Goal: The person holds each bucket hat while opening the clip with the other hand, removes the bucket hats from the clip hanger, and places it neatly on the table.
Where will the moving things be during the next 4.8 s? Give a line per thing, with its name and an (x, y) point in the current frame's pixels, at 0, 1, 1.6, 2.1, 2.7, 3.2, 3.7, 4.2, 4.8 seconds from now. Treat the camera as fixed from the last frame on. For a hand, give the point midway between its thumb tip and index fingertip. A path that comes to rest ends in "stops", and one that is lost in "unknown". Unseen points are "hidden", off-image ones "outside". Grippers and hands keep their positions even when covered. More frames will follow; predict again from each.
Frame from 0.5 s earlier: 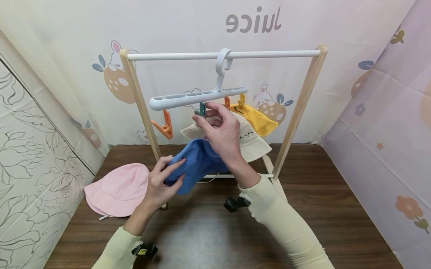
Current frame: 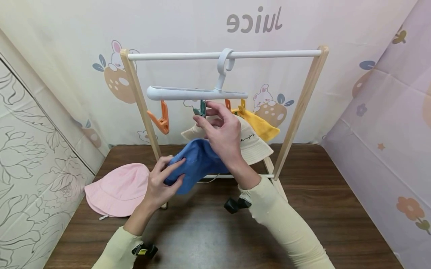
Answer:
blue bucket hat: (194, 162) (193, 162) (194, 162) (194, 162) (191, 161) (189, 160) (187, 160) (183, 159) (179, 159)
white hanger with colored clips: (203, 95) (202, 93) (203, 91) (208, 90) (218, 90) (231, 90) (231, 90) (228, 90) (215, 89)
left hand: (190, 169) (189, 168) (190, 168) (189, 168) (185, 167) (183, 167) (179, 167) (174, 166) (169, 166)
right hand: (205, 110) (206, 113) (209, 117) (210, 122) (217, 126) (222, 127) (229, 130) (237, 130) (242, 131)

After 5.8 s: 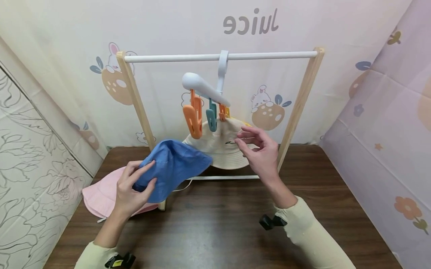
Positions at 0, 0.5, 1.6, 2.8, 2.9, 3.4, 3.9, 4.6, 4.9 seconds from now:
blue bucket hat: (169, 167) (165, 169) (166, 175) (175, 189) (175, 190) (178, 193) (178, 197) (176, 192) (176, 191)
left hand: (160, 172) (157, 173) (156, 178) (167, 188) (168, 188) (172, 192) (173, 194) (170, 189) (169, 187)
right hand: (246, 135) (248, 136) (254, 142) (256, 149) (256, 149) (257, 147) (258, 145) (262, 140) (262, 140)

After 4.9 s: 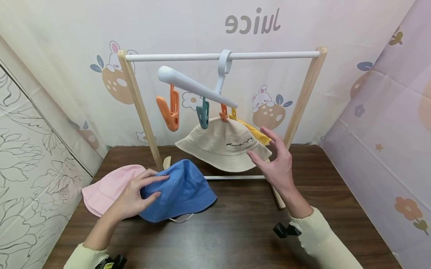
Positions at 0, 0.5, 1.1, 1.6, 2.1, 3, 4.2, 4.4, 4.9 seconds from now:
blue bucket hat: (177, 191) (181, 201) stops
left hand: (170, 187) (174, 190) (170, 191) (168, 192) (166, 187) (168, 180) (181, 171) (182, 169) (184, 165)

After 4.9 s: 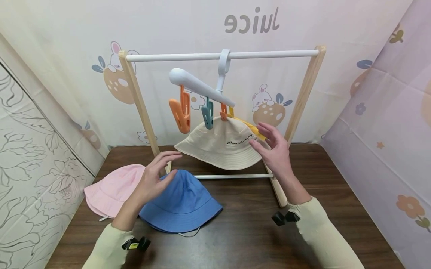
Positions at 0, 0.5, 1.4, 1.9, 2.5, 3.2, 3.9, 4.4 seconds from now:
left hand: (185, 164) (187, 160) (189, 152) (191, 149) (193, 146) (199, 141) (201, 141) (203, 140)
right hand: (262, 131) (260, 132) (257, 134) (256, 136) (254, 138) (252, 139) (248, 141) (245, 144)

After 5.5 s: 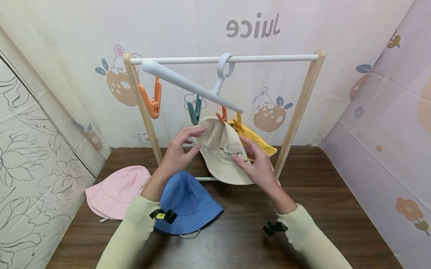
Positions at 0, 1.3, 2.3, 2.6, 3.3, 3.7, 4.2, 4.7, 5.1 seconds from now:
left hand: (209, 138) (213, 135) (214, 122) (213, 119) (222, 114) (224, 113) stops

